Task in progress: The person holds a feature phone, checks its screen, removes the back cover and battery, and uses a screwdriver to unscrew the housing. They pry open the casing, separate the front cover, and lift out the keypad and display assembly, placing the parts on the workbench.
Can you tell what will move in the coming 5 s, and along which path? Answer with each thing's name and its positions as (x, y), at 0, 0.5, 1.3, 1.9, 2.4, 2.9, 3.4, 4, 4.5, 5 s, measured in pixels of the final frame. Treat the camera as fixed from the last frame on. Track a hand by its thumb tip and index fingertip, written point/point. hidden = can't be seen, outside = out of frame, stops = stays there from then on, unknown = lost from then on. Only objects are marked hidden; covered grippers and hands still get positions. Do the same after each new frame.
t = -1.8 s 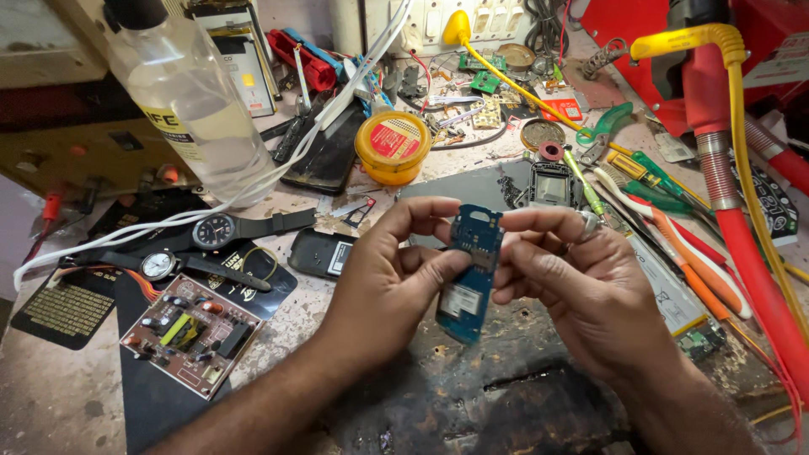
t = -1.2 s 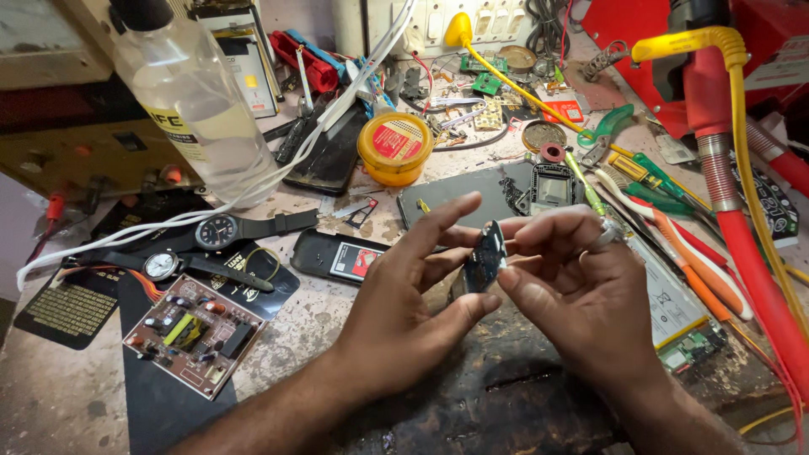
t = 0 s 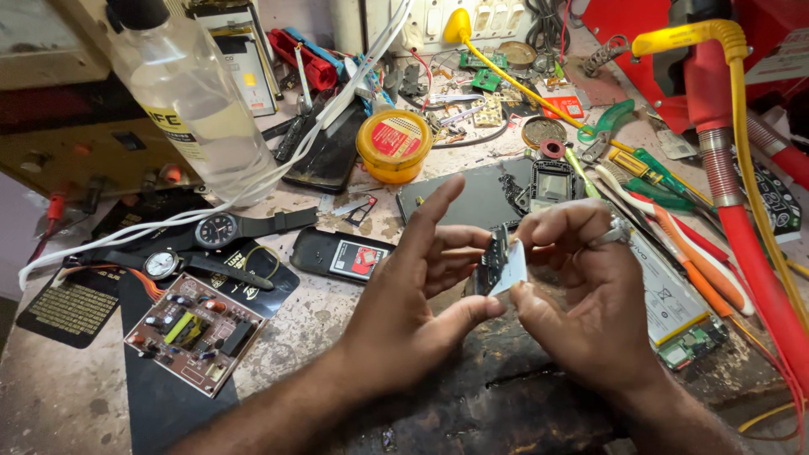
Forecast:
blue phone circuit board with keypad and display: (498, 265) (465, 240) (453, 245) (459, 232) (473, 230) (476, 235) (463, 234) (476, 244) (462, 252) (463, 306)
left hand: (499, 313)/(459, 178) (461, 266)/(419, 142) (444, 252)/(438, 180) (456, 259)/(448, 179) (466, 264)/(453, 166) (473, 273)/(448, 169) (454, 249)/(440, 161) (475, 282)/(449, 182) (446, 236)/(430, 165) (457, 257)/(496, 234)
right hand: (515, 288)/(540, 235) (495, 294)/(509, 256) (478, 298)/(498, 264) (490, 277)/(520, 234) (522, 274)/(518, 228) (519, 275)/(511, 220) (511, 286)/(507, 259) (507, 296)/(504, 247) (514, 267)/(515, 248) (521, 266)/(501, 263)

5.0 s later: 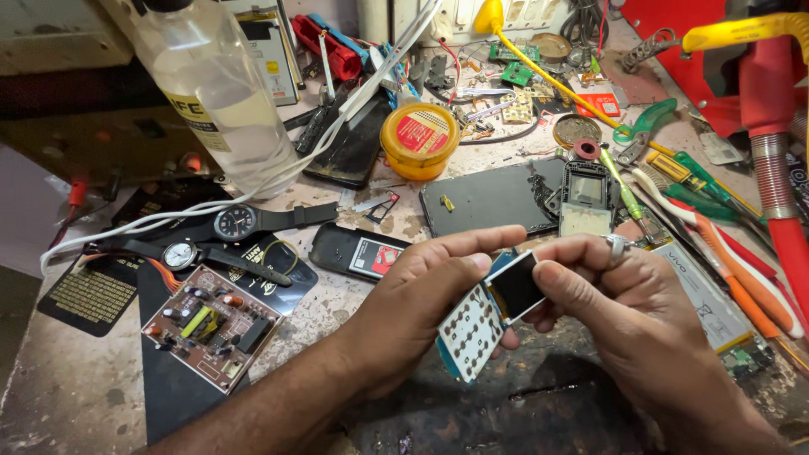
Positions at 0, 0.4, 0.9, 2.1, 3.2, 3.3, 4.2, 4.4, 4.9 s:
blue phone circuit board with keypad and display: (488, 313) (487, 315) (482, 311) (481, 311) (480, 307) (478, 293) (493, 288) stops
left hand: (486, 263)/(526, 240) (481, 263)/(525, 244) (474, 262)/(513, 234) (475, 265)/(514, 232) (478, 270)/(471, 232) (466, 255)/(452, 226) (474, 276)/(487, 268) stops
right hand: (551, 275)/(528, 269) (554, 272)/(524, 267) (560, 275)/(518, 274) (556, 282)/(527, 250) (523, 300)/(531, 252) (499, 350)/(516, 264) (521, 323)/(549, 223) (525, 330)/(551, 224) (526, 324)/(559, 221)

